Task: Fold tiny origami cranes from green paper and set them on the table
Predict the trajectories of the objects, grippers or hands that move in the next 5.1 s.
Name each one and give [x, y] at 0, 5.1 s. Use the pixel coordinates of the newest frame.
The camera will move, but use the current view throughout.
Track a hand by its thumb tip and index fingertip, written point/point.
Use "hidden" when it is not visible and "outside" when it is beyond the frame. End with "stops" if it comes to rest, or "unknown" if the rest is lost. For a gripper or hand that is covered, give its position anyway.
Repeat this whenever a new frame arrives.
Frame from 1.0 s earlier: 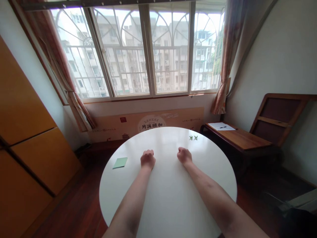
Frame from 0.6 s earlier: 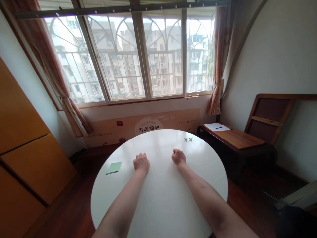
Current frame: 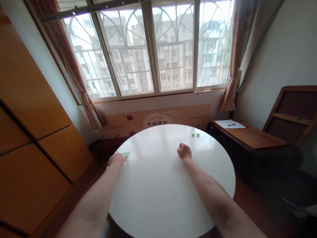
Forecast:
small square sheet of green paper: [125, 155] [144, 132]
left hand: [124, 159]/[120, 157] [140, 132]/[140, 134]

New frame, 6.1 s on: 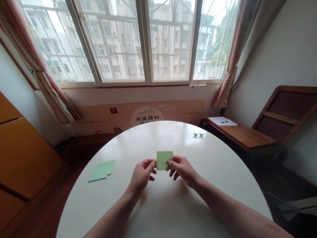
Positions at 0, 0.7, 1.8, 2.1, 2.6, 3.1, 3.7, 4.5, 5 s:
small square sheet of green paper: [164, 161] [166, 161] [168, 160] [168, 159] [167, 160] [169, 158] [163, 163] [171, 165] [172, 167]
left hand: [158, 162]/[159, 164] [126, 155]/[124, 151] [114, 168]/[111, 164] [111, 169]/[111, 163] [117, 158]/[116, 153] [162, 156]/[162, 157] [162, 159]/[160, 163] [171, 172]/[171, 174] [170, 168]/[170, 172]
right hand: [167, 162]/[164, 164] [169, 162]/[168, 166] [170, 162]/[170, 165] [171, 161]/[169, 164] [169, 162]/[168, 165] [171, 159]/[169, 161] [177, 157]/[173, 152] [173, 166]/[173, 159] [172, 168]/[172, 151]

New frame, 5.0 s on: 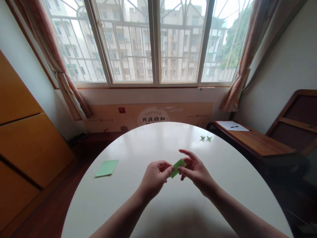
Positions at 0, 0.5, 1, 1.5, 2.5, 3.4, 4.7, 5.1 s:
small square sheet of green paper: [178, 167] [182, 176] [179, 166] [182, 171] [189, 179] [192, 180] stops
left hand: [176, 168]/[175, 172] [180, 177]/[180, 180] [180, 172]/[177, 176] [180, 173]/[178, 175] [177, 171]/[178, 170] [179, 174]/[179, 174] [177, 172]/[180, 174] [178, 173]/[182, 175]
right hand: [178, 168]/[178, 151] [180, 161]/[181, 167] [180, 163]/[178, 166] [180, 165]/[180, 170] [183, 169]/[185, 178] [186, 170]/[187, 180] [184, 172]/[185, 181] [184, 173]/[185, 182]

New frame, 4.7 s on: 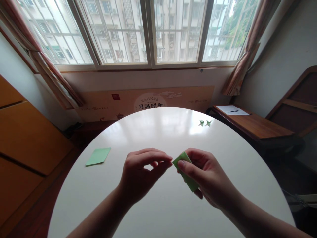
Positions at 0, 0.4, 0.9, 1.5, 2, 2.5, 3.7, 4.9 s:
small square sheet of green paper: [186, 172] [186, 172] [186, 171] [186, 170] [175, 159] [172, 148] [175, 162] [175, 167]
left hand: [169, 162]/[172, 164] [170, 163]/[174, 165] [167, 160]/[171, 162] [174, 163]/[175, 169] [166, 152]/[167, 160] [158, 148]/[161, 155] [180, 163]/[179, 164] [171, 155]/[171, 159]
right hand: [176, 162]/[178, 171] [177, 163]/[179, 172] [177, 161]/[180, 171] [177, 161]/[179, 170] [172, 162]/[176, 169] [179, 150]/[182, 158] [175, 159]/[176, 159] [176, 158]/[178, 163]

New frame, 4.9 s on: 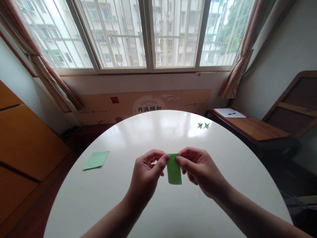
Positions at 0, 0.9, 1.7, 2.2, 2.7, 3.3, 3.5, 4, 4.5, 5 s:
left hand: [170, 156]/[170, 161] [171, 158]/[169, 168] [171, 159]/[172, 169] [174, 160]/[174, 171] [174, 160]/[172, 166] [173, 160]/[174, 166] [173, 159]/[173, 166] [172, 158]/[174, 167] [172, 159]/[173, 168] [169, 157]/[173, 164]

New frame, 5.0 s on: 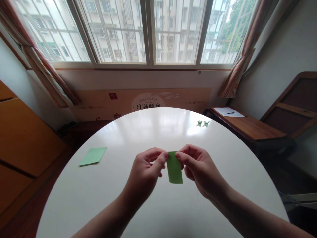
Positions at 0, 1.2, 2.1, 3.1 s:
small square sheet of green paper: [174, 168] [176, 165] [180, 156] [179, 153]
right hand: [175, 153]/[180, 162] [176, 150]/[181, 159] [182, 143]/[185, 153] [184, 142]/[185, 150]

